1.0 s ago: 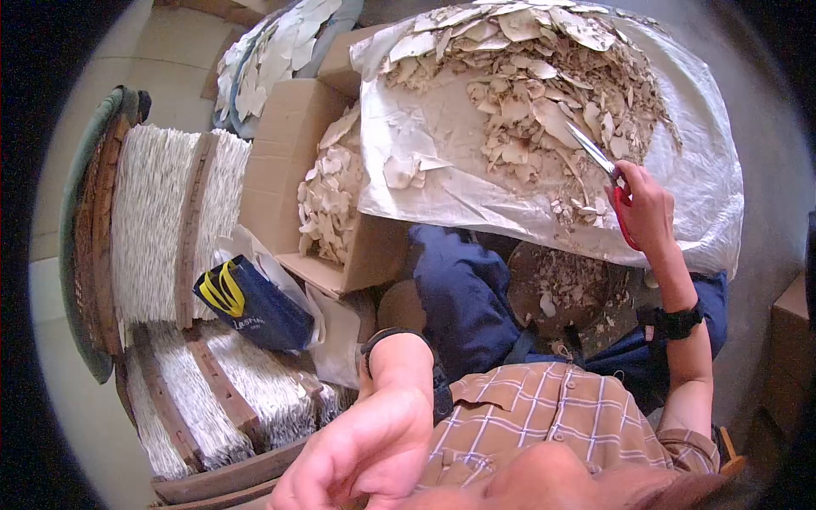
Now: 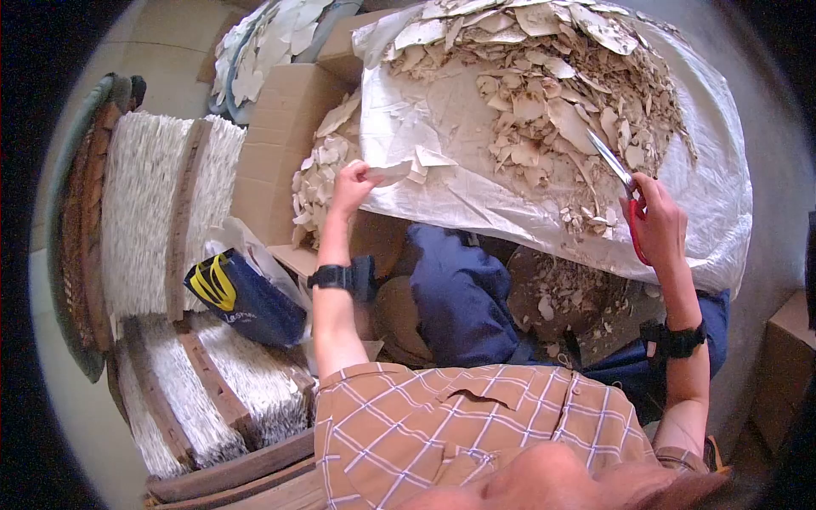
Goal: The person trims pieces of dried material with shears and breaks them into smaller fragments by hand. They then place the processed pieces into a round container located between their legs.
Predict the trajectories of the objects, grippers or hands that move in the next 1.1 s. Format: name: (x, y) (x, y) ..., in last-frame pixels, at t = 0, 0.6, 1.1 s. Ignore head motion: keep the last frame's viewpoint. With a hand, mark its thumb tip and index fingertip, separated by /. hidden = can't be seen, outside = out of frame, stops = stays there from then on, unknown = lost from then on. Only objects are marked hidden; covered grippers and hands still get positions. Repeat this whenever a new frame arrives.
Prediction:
large flat beige dried slice: (390, 172) (563, 171) (604, 158)
left hand: (381, 180)/(377, 170) (527, 173)/(527, 157) (582, 160)/(577, 149)
right hand: (629, 200)/(636, 180) (614, 213)/(620, 193) (619, 213)/(635, 190)

